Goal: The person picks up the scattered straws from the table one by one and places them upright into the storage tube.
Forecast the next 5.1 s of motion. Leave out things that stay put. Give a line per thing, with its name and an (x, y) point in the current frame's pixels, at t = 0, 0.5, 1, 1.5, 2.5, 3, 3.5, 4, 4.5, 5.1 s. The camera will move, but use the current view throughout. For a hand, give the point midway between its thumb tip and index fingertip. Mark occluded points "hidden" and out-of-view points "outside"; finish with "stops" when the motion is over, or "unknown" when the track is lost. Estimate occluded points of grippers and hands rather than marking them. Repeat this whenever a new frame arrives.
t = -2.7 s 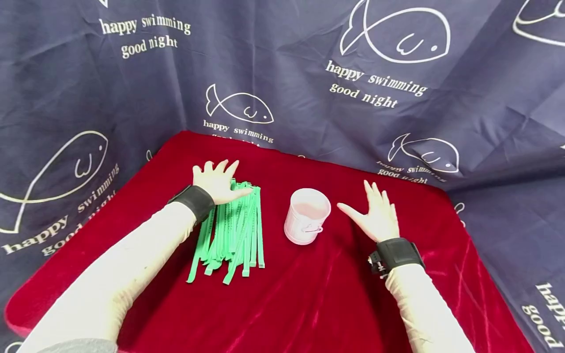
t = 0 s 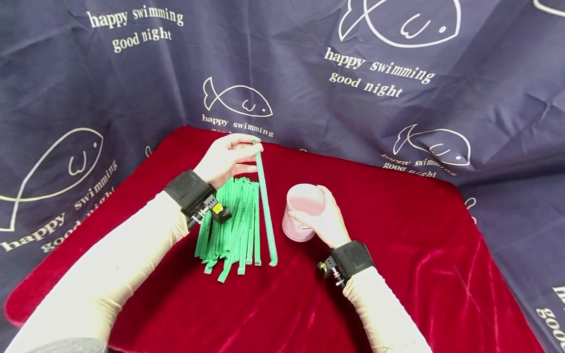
green paper-wrapped straw: (266, 204) (282, 165) (278, 174) (286, 189) (278, 183) (272, 192) stops
green paper-wrapped straw: hidden hidden hidden hidden hidden (206, 215) (207, 216) (249, 186) (285, 194) (318, 171)
left hand: (255, 144) (240, 119) (257, 136) (283, 162) (270, 170) (206, 190) (209, 199) (246, 183) (283, 197) (233, 193)
right hand: (304, 199) (303, 199) (300, 199) (301, 199) (301, 197) (303, 196) (303, 195) (304, 182) (289, 180) (336, 160)

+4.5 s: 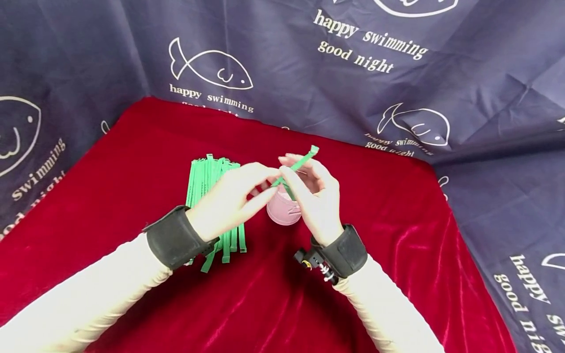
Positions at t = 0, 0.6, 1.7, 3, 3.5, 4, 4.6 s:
green paper-wrapped straw: (277, 182) (321, 158) (321, 179) (320, 186) stops
green paper-wrapped straw: hidden hidden (188, 207) (203, 167) (227, 153) (283, 185) (285, 191)
left hand: (273, 185) (212, 178) (191, 192) (197, 169) (218, 160) (254, 196) (246, 196)
right hand: (281, 166) (337, 143) (326, 167) (341, 160) (330, 157) (309, 169) (312, 185)

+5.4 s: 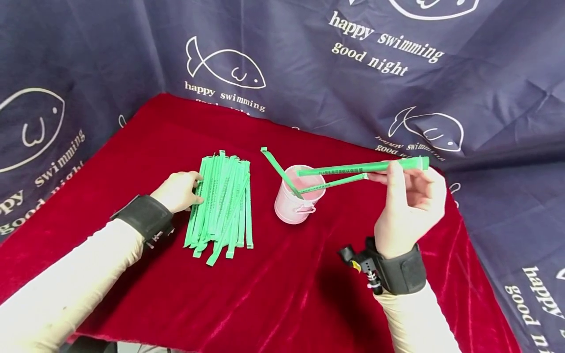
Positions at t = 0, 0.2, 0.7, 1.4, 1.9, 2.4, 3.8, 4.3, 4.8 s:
green paper-wrapped straw: (358, 168) (353, 176) (342, 183) (334, 187) (332, 179) stops
green paper-wrapped straw: hidden hidden (197, 202) (199, 202) (214, 192) (248, 188) (317, 193) (380, 176) (362, 186)
left hand: (197, 189) (195, 190) (194, 193) (200, 190) (210, 186) (244, 191) (216, 189) (202, 192) (201, 194)
right hand: (400, 167) (391, 174) (369, 183) (349, 188) (348, 192) (314, 198) (347, 185) (421, 174) (394, 182)

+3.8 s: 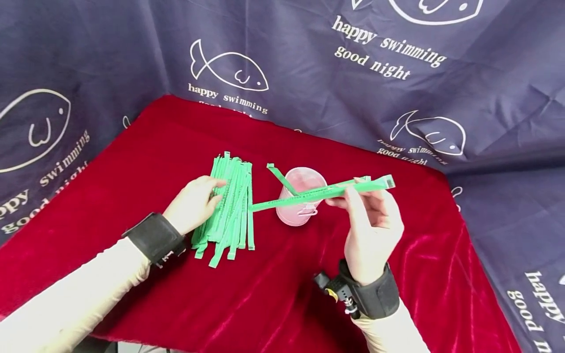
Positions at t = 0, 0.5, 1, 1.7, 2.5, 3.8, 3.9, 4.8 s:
green paper-wrapped straw: (320, 195) (382, 179) (364, 188) (343, 194) (335, 192) (340, 190) stops
green paper-wrapped straw: hidden hidden hidden (204, 199) (220, 189) (290, 211) (289, 211) (344, 188)
left hand: (219, 190) (205, 193) (204, 194) (203, 194) (214, 188) (266, 222) (267, 223) (239, 206)
right hand: (350, 187) (423, 177) (396, 185) (358, 191) (344, 191) (318, 200) (317, 200) (391, 186)

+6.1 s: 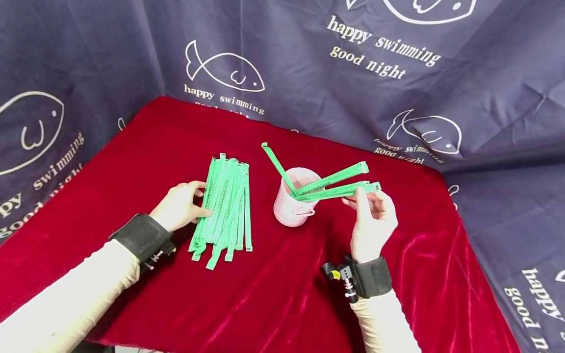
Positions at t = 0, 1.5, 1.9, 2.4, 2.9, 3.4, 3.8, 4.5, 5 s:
green paper-wrapped straw: (202, 205) (229, 168) (294, 193) (284, 214) (305, 203) (348, 189) (339, 196) (331, 198) (335, 197)
left hand: (204, 200) (221, 176) (253, 207) (260, 220) (242, 210) (204, 199) (205, 206) (203, 208) (207, 204)
right hand: (360, 190) (362, 195) (325, 194) (317, 206) (348, 198) (389, 190) (367, 193) (346, 194) (354, 196)

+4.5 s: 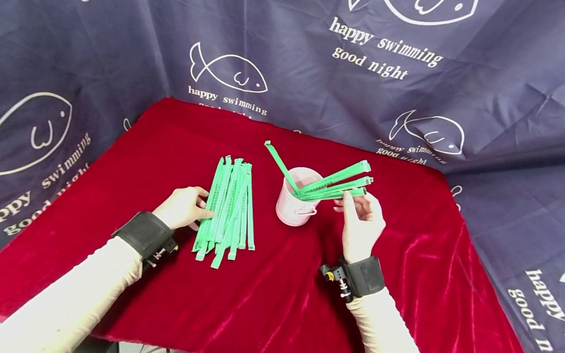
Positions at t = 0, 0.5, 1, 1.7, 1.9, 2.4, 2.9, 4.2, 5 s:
green paper-wrapped straw: (208, 204) (211, 199) (238, 185) (282, 203) (284, 205) (298, 205) (349, 190) (356, 198) (335, 195)
left hand: (207, 207) (211, 203) (229, 195) (250, 213) (251, 216) (250, 218) (235, 212) (209, 214) (206, 212)
right hand: (348, 194) (356, 195) (329, 195) (305, 199) (305, 204) (332, 200) (390, 188) (387, 197) (350, 196)

